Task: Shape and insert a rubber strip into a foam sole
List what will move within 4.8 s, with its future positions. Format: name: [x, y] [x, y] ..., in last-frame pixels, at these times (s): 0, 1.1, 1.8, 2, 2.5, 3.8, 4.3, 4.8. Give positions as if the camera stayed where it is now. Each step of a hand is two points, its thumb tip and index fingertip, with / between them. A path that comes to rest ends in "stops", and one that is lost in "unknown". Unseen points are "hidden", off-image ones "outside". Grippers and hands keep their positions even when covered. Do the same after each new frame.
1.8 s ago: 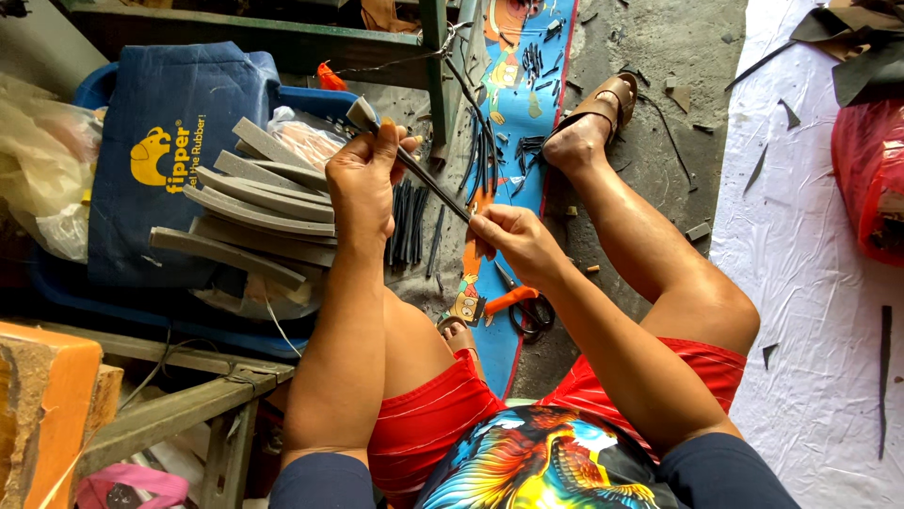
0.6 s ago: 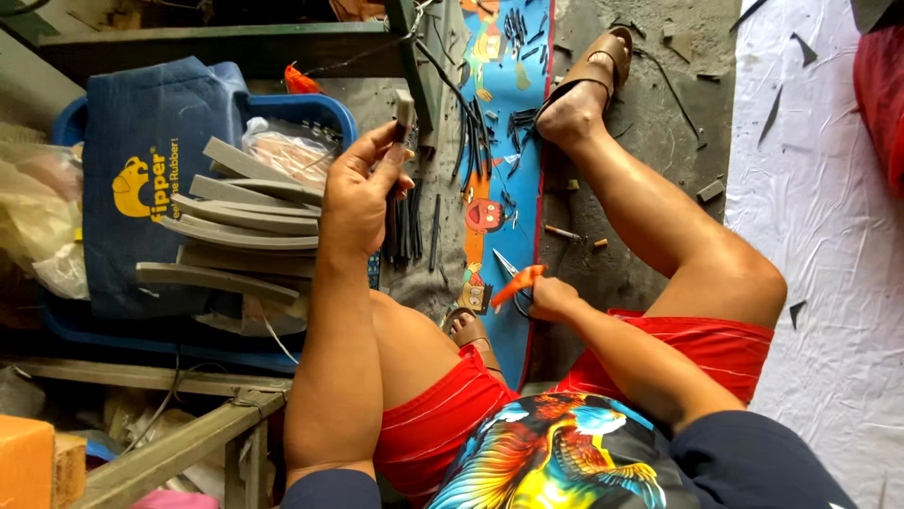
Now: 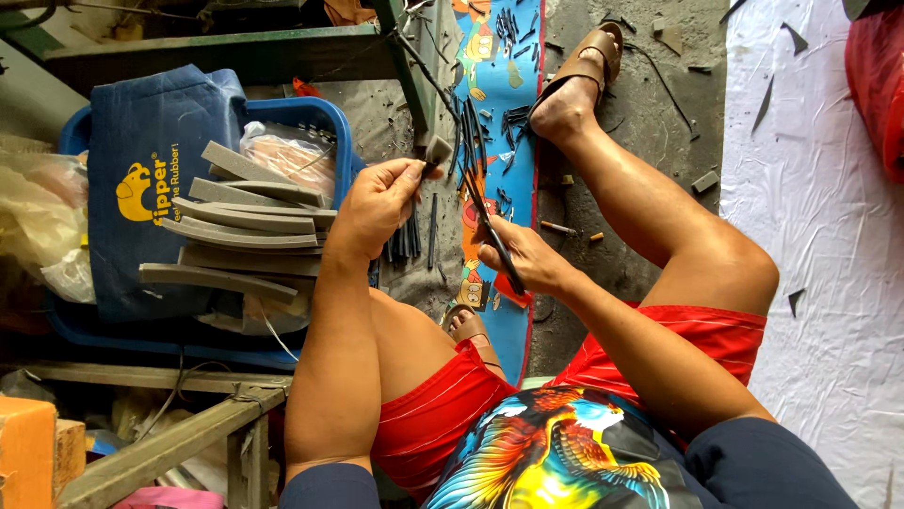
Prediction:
black rubber strip with foam core: [425, 168] [402, 188] [428, 197] [432, 190] [442, 194] [406, 159] [368, 195] [365, 202]
scissors with red and black handles: [493, 238] [500, 275] [513, 291] stops
orange-red plastic piece on a wire: [511, 290] [507, 270] [515, 281] stops
left hand: [421, 164]/[439, 180] [441, 187]/[444, 167] [465, 196]/[464, 185] [470, 183]/[473, 175] [478, 189]/[481, 185] [388, 129]/[402, 123] [293, 134]/[331, 138] [281, 132]/[317, 134]
right hand: [473, 249]/[478, 245] [503, 294]/[521, 280] [476, 193]/[475, 186] [475, 182]/[474, 178] [485, 196]/[481, 192] [432, 178]/[425, 196] [445, 326]/[447, 349] [389, 245]/[402, 208]

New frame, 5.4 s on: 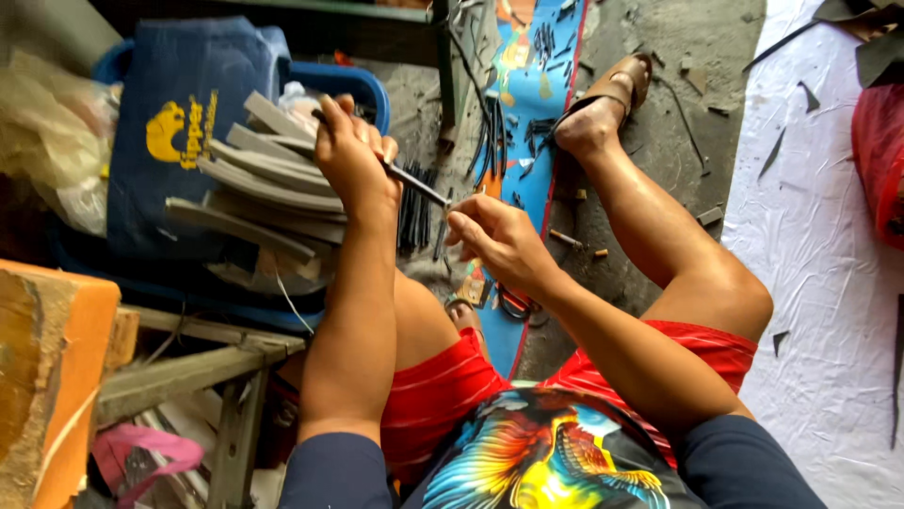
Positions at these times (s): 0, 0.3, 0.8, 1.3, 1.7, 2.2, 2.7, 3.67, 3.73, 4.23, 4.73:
black rubber strip with foam core: [391, 168] [398, 150] [471, 165] [486, 170] [487, 162] [483, 158] [466, 157] [454, 164] [455, 163] [456, 157] [472, 161]
cigarette: [565, 238] [565, 238] [565, 238] [565, 238] [565, 238] [572, 225] [810, 187] hidden hidden hidden [596, 165]
left hand: [325, 99]/[355, 102] [347, 87]/[312, 86] [507, 173]/[501, 150] [517, 174]/[514, 168] [514, 156]/[516, 155] [509, 150]/[509, 150] [489, 156]/[491, 146] [475, 165]/[478, 153] [476, 165]/[479, 153] [480, 160]/[484, 148] [489, 164]/[493, 154]
right hand: [451, 218]/[449, 230] [459, 191]/[449, 196] [512, 166]/[508, 151] [512, 175]/[512, 173] [556, 250]/[567, 226] [557, 235]/[561, 231] [611, 267]/[622, 250] [695, 140]/[693, 154] [689, 130]/[686, 144] [660, 74]/[660, 84] [576, 191]/[583, 193]

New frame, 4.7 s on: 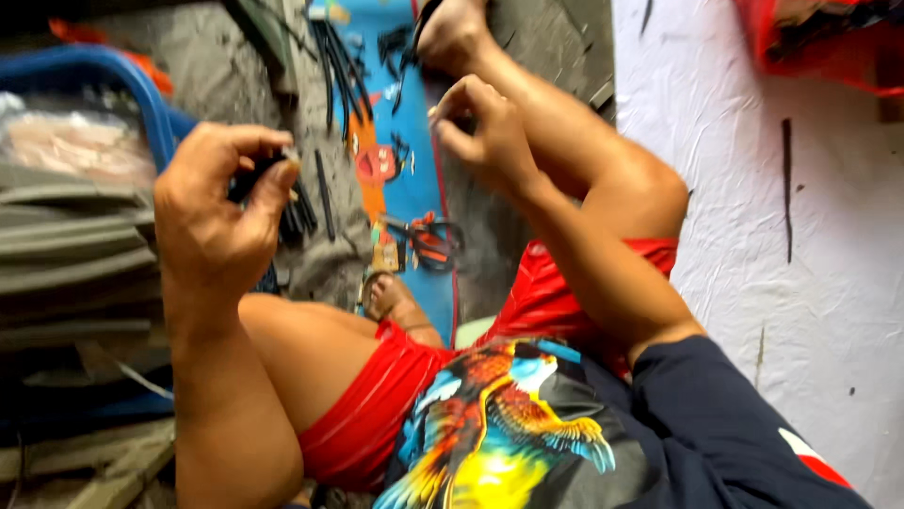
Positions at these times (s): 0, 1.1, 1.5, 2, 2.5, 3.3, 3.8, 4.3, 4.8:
black rubber strip with foam core: [257, 170] [307, 193] [312, 188] [334, 159] [343, 155] [299, 117] [356, 120] [337, 147] [235, 103]
left hand: [287, 164]/[284, 149] [356, 198]/[337, 181] [362, 191]/[347, 182] [353, 163]/[344, 151] [333, 158]/[344, 149] [344, 156]/[350, 154] [342, 161]/[346, 157] [330, 146]/[341, 171] [269, 105]/[275, 102]
right hand: [442, 128]/[449, 129] [358, 190]/[343, 189] [356, 180]/[350, 175] [360, 158]/[355, 167] [360, 154]/[355, 163] [355, 157]/[341, 153] [354, 159]/[352, 156] [359, 157]/[350, 152] [320, 173]/[320, 203]

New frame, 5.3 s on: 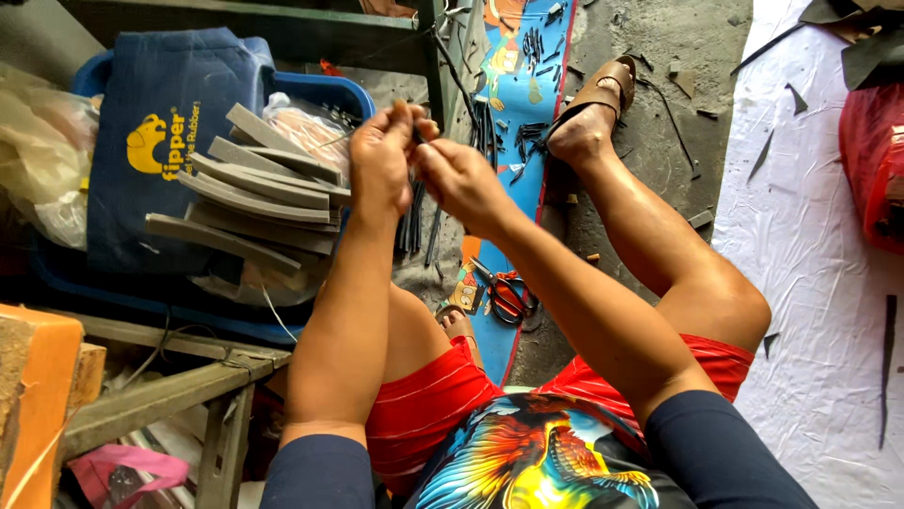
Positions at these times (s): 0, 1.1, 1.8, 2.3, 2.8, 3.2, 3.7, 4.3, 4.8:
black rubber strip with foam core: [417, 139] [359, 171] [425, 148] [428, 147] [419, 152] [425, 152] [441, 147] [454, 152] [442, 161]
left hand: [398, 100]/[412, 106] [279, 103]/[302, 98] [366, 100]/[361, 104] [336, 102]/[348, 112] [328, 96]/[340, 106] [324, 100]/[338, 113] [364, 100]/[370, 93] [374, 114]/[378, 119] [341, 105]/[351, 119]
right hand: [423, 150]/[424, 181] [421, 270]/[446, 287] [502, 174]/[498, 174] [512, 169]/[508, 178] [504, 199]/[501, 211] [512, 192]/[512, 200] [519, 175]/[515, 166] [529, 171]/[528, 159] [529, 201]/[524, 205]

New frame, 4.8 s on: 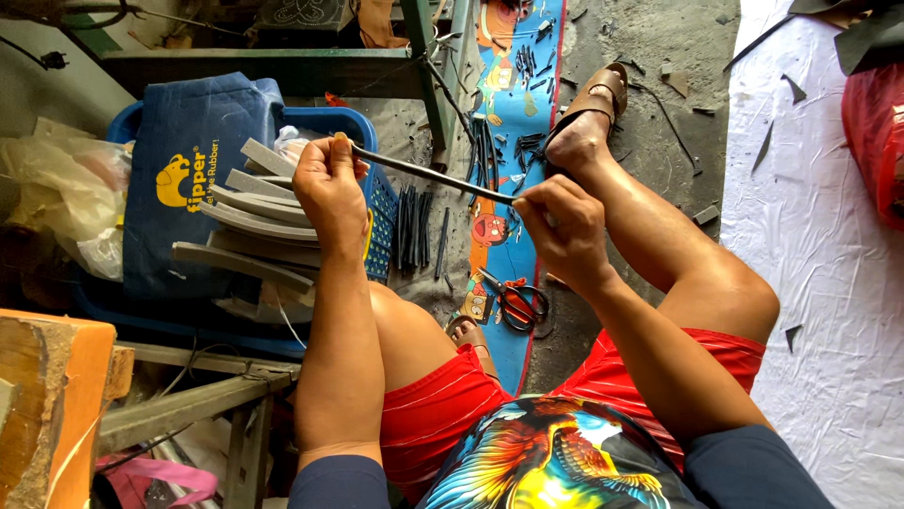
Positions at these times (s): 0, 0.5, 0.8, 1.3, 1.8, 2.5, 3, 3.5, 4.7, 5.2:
black rubber strip with foam core: [431, 175] [436, 176] [437, 173] [444, 179] [418, 180] [455, 194] [483, 147] hidden hidden hidden
orange-red plastic piece on a wire: [516, 296] [516, 296] [516, 296] [516, 296] [516, 296] [516, 296] [516, 296] [516, 296] [524, 300] [533, 341]
left hand: [338, 133]/[348, 145] [343, 131]/[355, 146] [347, 131]/[357, 145] [433, 149]/[431, 161] [394, 132]/[404, 148] [416, 145]/[415, 151] [420, 144]/[417, 144] [375, 196]/[369, 183] [521, 282]/[514, 290] [520, 293]/[523, 306]
right hand: [513, 206]/[508, 209] [520, 203]/[518, 209] [523, 197]/[521, 204] [460, 199]/[460, 183] [448, 213]/[443, 230] [483, 237]/[482, 238] [492, 209]/[491, 216] [490, 166]/[498, 164] [480, 189]/[473, 185] [492, 303]/[489, 305]

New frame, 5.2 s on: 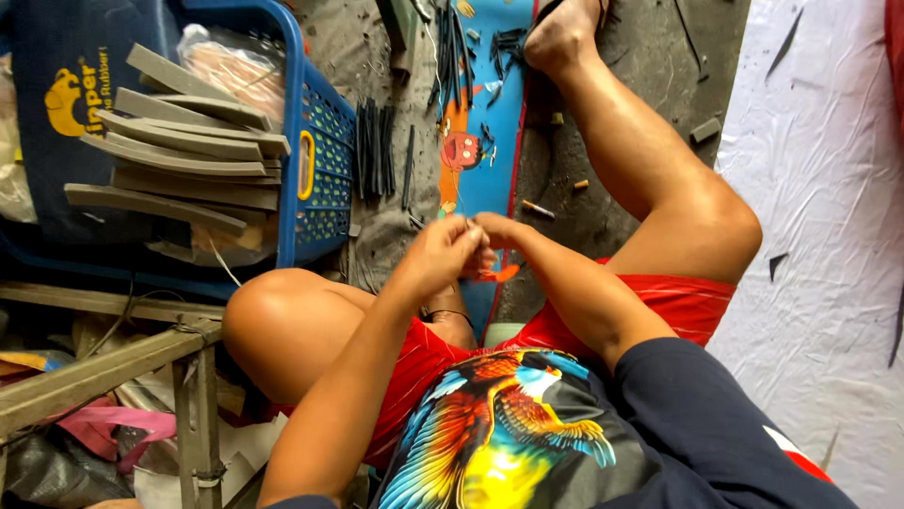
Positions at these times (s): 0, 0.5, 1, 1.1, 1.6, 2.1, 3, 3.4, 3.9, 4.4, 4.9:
orange-red plastic piece on a wire: [501, 273] [489, 275] [512, 282] [513, 282] [514, 266] [541, 253] [541, 227] [534, 223] [544, 221] [543, 224] [535, 222]
gray foam strip: hidden hidden [154, 138] [147, 138] [425, 195] [595, 263] [563, 311] [557, 298] [550, 306] [557, 310] [553, 294]
left hand: [480, 227]/[485, 241] [478, 284]/[487, 275] [490, 285]/[496, 283] [488, 284]/[499, 281] [489, 279]/[507, 270] [537, 268]/[554, 244] [530, 251]/[543, 258] [523, 252]/[541, 232] [521, 244]/[533, 236] [530, 252]/[536, 243] [529, 250]/[531, 236]
right hand: [465, 229]/[463, 231] [413, 97]/[413, 97] [200, 172]/[194, 137] [197, 163]/[195, 144] [465, 251]/[431, 205] [613, 290]/[589, 283] [557, 279]/[562, 247] [528, 254]/[528, 230] [536, 252]/[535, 251] [534, 253]/[534, 258] [530, 250]/[531, 237]

